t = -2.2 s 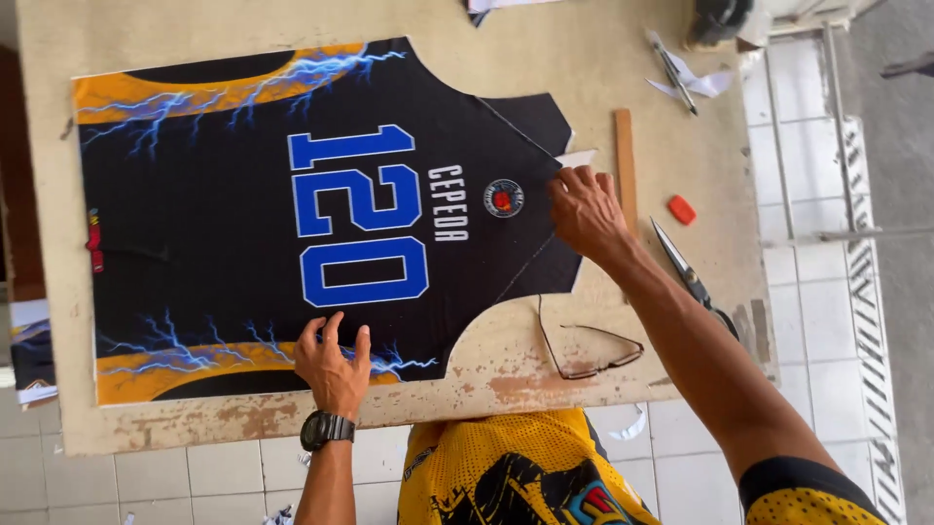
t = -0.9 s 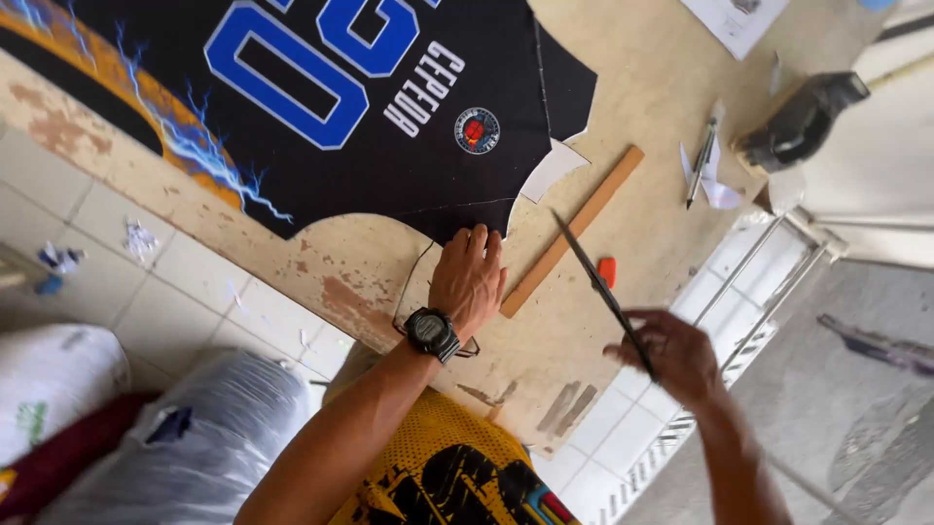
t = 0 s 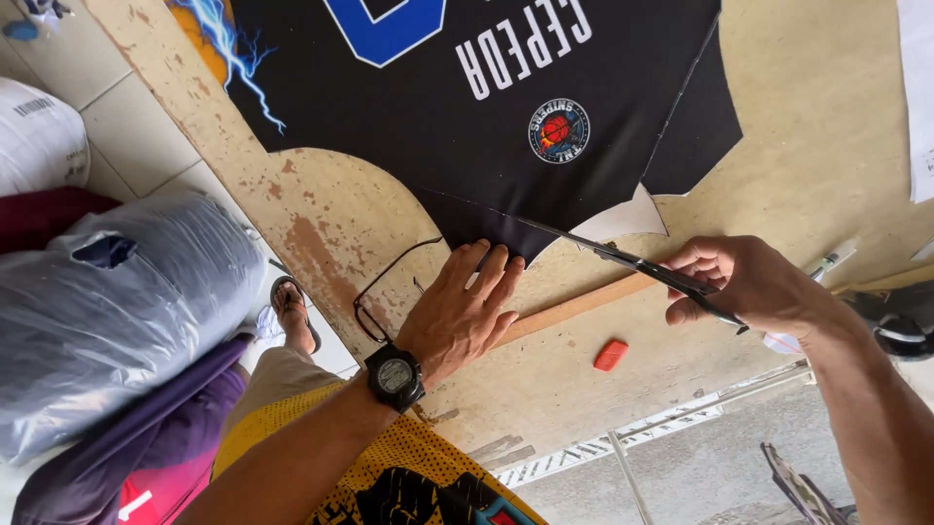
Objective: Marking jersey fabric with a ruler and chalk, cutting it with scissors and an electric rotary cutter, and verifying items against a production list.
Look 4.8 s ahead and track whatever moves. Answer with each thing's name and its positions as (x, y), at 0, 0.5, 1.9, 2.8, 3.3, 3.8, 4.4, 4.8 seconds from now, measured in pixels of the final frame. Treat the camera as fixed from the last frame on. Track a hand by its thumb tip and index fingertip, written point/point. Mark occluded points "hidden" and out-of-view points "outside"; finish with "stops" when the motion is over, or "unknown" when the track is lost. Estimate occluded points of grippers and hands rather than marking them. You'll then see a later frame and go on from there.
black-handled tailor scissors: (638, 264) (623, 260) (568, 249) (511, 233) (496, 226) (472, 221) (453, 211) (603, 268)
left hand: (516, 313)/(519, 260) (516, 309)/(519, 260) (509, 314)/(516, 265) (508, 313)/(511, 266) (508, 312)/(510, 265) (507, 311)/(508, 265) (508, 311)/(510, 266) (486, 296)/(494, 271)
right hand: (670, 322)/(658, 277) (664, 315)/(652, 273) (607, 300)/(615, 265) (558, 282)/(570, 245) (542, 267)/(555, 234) (520, 263)/(534, 228) (506, 253)/(525, 219) (601, 343)/(603, 301)

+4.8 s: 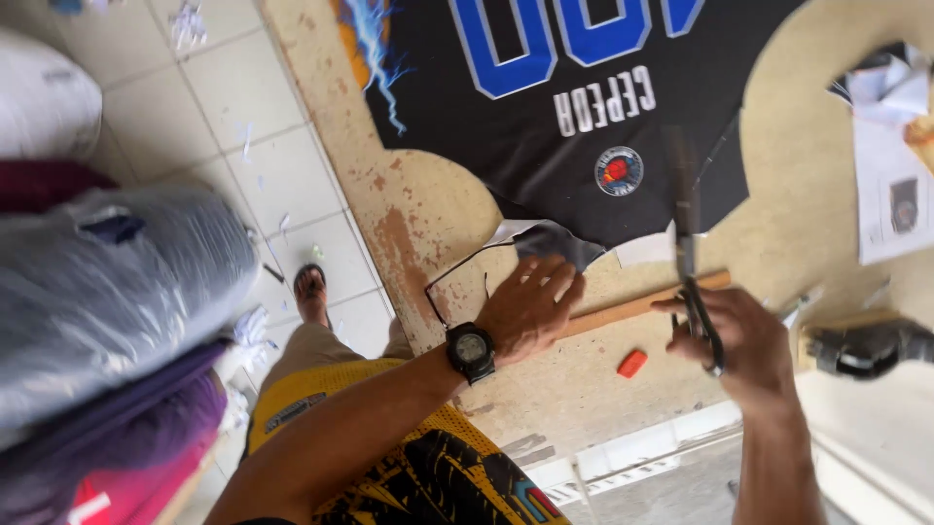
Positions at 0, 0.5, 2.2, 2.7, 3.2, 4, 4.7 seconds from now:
black-handled tailor scissors: (687, 270) (673, 358) hidden (650, 369) stops
printed production list sheet: (893, 190) (893, 190) (920, 201) (881, 223) (786, 277) (499, 248) (500, 186)
clear ballpoint pen: (795, 316) (795, 316) (795, 316) (795, 316) (809, 322) (832, 330) (670, 331)
small black fabric offcut: (555, 242) (605, 232) hidden hidden hidden hidden hidden
left hand: (558, 295)/(574, 273) (615, 244)/(610, 232) (570, 133)/(577, 118) (599, 133)/(613, 118) (719, 102)/(770, 51) (445, 193)/(455, 176) (424, 146)/(433, 138)
right hand: (662, 340)/(664, 306) (636, 387)/(657, 383) (868, 221)/(870, 236) unknown

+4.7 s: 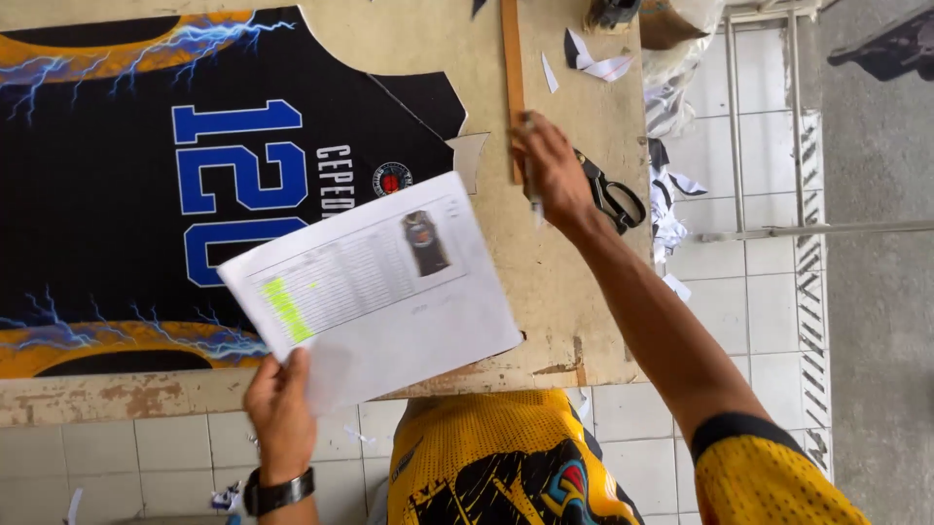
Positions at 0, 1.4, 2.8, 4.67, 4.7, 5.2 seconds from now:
printed production list sheet: (372, 292) (553, 316) (539, 317) stops
clear ballpoint pen: (531, 175) (656, 364) (557, 299) hidden hidden hidden
dark-framed eyeglasses: hidden (437, 26) (392, 19) hidden hidden hidden
left hand: (303, 357)/(307, 344) (399, 34)/(405, 43) (348, 168)/(352, 172) unknown
right hand: (518, 163)/(517, 140) (628, 328)/(643, 328) (552, 248)/(561, 232) unknown

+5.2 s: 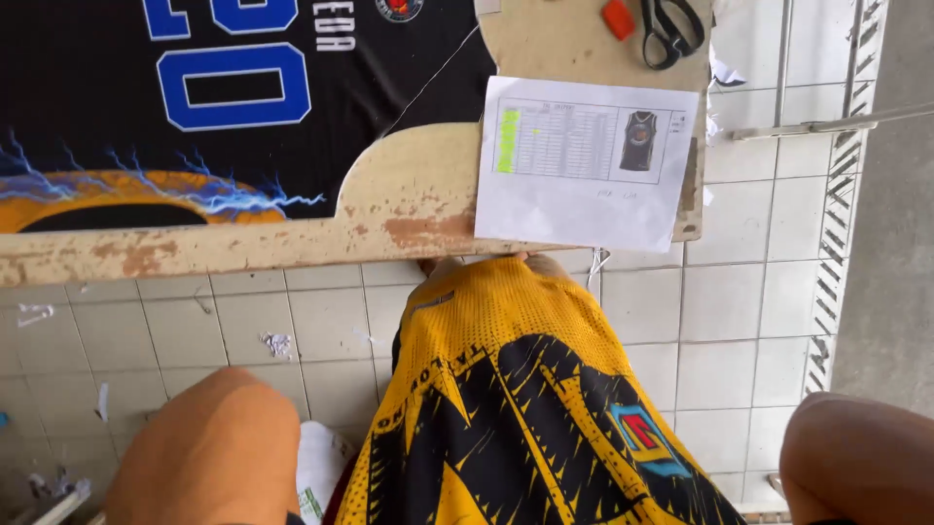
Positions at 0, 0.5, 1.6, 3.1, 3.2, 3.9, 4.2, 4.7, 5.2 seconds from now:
clear ballpoint pen: hidden hidden (604, 253) (581, 245) (581, 244) (583, 245) (591, 246) (586, 252) (573, 250)

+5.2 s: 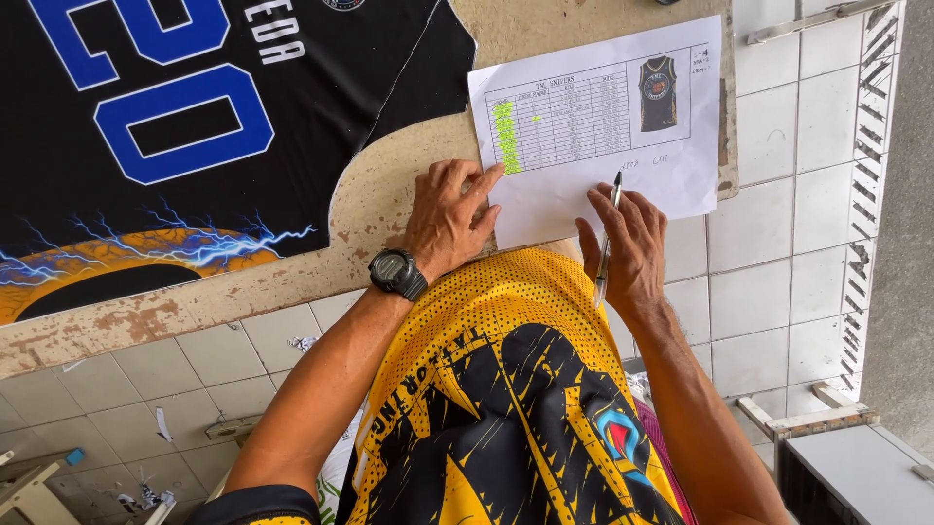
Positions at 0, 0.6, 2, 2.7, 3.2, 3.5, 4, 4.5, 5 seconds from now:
clear ballpoint pen: (607, 238) (569, 172) (615, 167) (606, 164) (609, 166) (603, 169) (611, 167) (613, 200) (613, 205)
black CEPEDA 120 jersey panel: (163, 128) (163, 128) (116, 85) (89, 66) (57, 125) (99, 143) stops
left hand: (492, 208)/(502, 170) (492, 208)/(504, 164) outside outside (44, 153)/outside (362, 158)/(353, 134) (521, 219)/(504, 171) (523, 216)/(506, 165) (521, 214)/(501, 149)
right hand: (578, 222)/(587, 193) (525, 159)/(529, 146) (586, 154)/(595, 130) (583, 153)/(589, 128) (587, 155)/(592, 132) (583, 150)/(588, 128) (581, 157)/(591, 125) (589, 188)/(591, 160) (586, 189)/(593, 161)

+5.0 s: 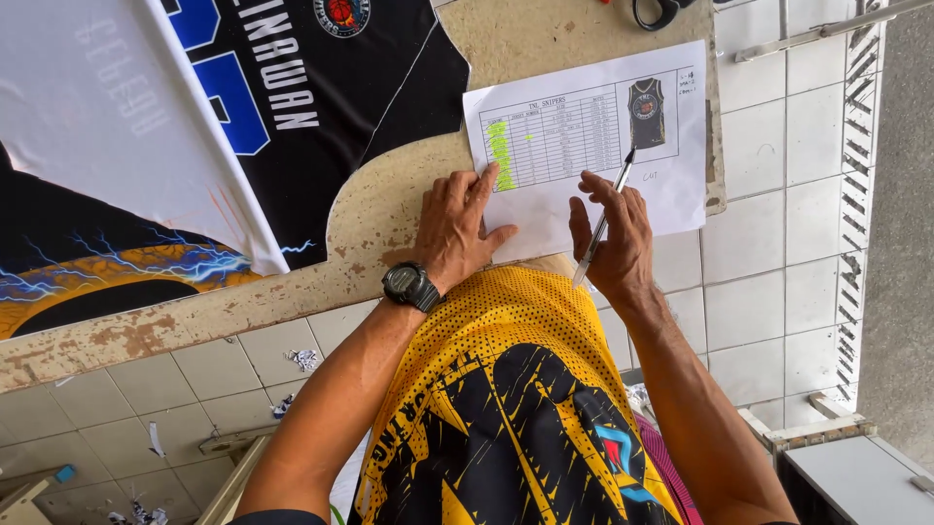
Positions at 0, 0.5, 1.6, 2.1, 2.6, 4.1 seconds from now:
clear ballpoint pen: (603, 219) (597, 219) (591, 226) (558, 191) (540, 180) (592, 181)
black PAGLINAWAN jersey panel: (299, 90) (299, 90) (299, 90) (299, 90) (299, 90) (89, 116)
left hand: (513, 227)/(493, 164) (515, 229)/(487, 142) (516, 227)/(497, 183) (514, 227)/(494, 173) (513, 226)/(495, 173) outside
right hand: (576, 203)/(582, 176) (570, 205)/(577, 177) (568, 207)/(575, 179) (515, 179)/(519, 164) (501, 172)/(501, 158) (562, 171)/(577, 140)

